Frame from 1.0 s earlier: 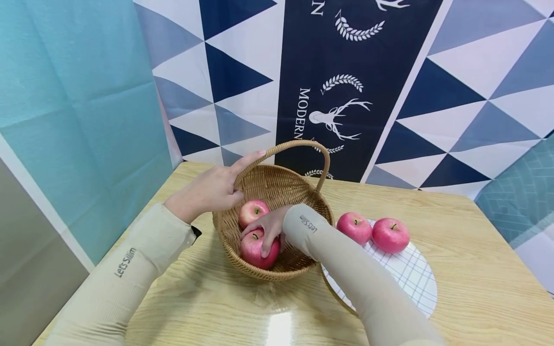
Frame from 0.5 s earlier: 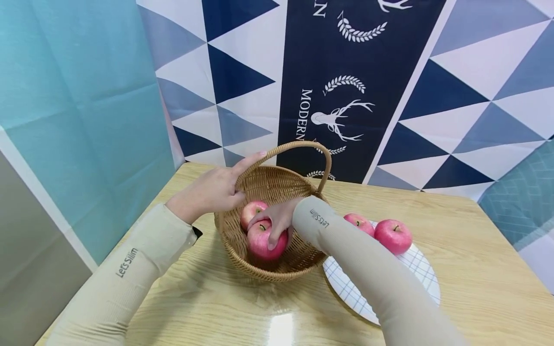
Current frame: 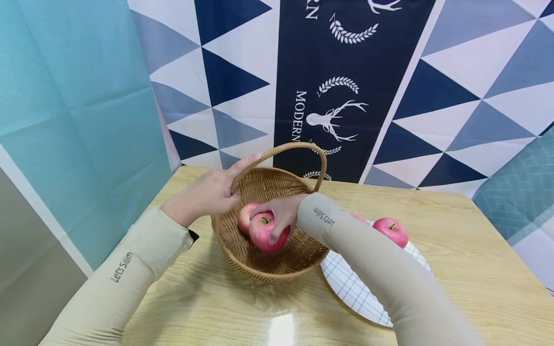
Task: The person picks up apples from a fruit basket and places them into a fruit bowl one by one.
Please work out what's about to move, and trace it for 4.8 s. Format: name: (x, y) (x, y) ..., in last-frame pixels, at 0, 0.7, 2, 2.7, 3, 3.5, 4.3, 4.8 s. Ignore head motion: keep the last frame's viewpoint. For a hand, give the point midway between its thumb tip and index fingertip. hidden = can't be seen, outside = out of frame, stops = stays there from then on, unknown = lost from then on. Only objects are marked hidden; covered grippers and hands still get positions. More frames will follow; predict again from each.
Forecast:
large red apple: (268, 233) (285, 228) (341, 222) (375, 227) (379, 232) (383, 233) (380, 248) (368, 261)
right hand: (271, 233) (288, 229) (344, 222) (378, 230) (383, 232) (388, 233) (379, 250) (368, 262)

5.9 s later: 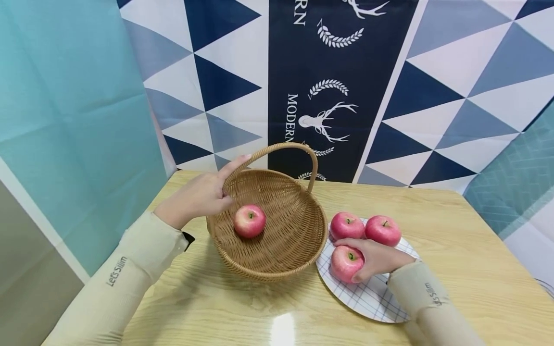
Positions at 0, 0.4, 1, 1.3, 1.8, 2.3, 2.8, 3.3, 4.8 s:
right hand: (350, 264) (350, 260) (347, 225) (327, 214) (298, 202) (267, 201) (254, 203) (253, 219) (257, 214)

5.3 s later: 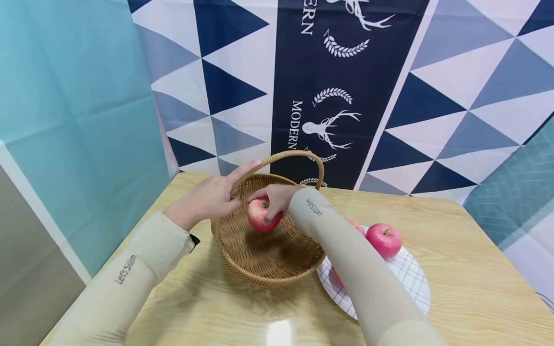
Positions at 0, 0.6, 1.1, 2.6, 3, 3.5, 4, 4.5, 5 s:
red and yellow apple: (264, 213) (274, 215) (282, 216) (327, 224) (337, 228) (348, 229) (367, 233) (392, 240) (401, 246)
right hand: (267, 212) (274, 215) (282, 217) (328, 224) (337, 228) (349, 230) (367, 236) (393, 243) (400, 248)

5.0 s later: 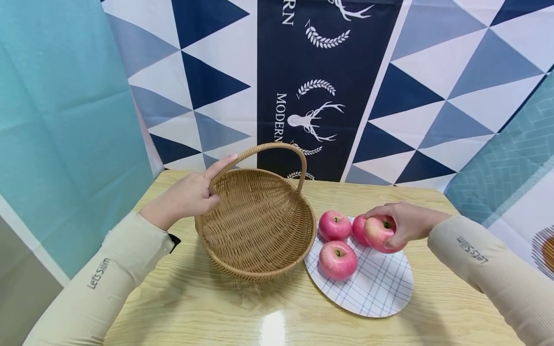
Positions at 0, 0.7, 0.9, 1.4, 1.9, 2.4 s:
red and yellow apple: (382, 234) (380, 234) (379, 237) (377, 245) (376, 252) (374, 261)
right hand: (383, 236) (379, 237) (379, 239) (378, 248) (375, 254) (374, 261)

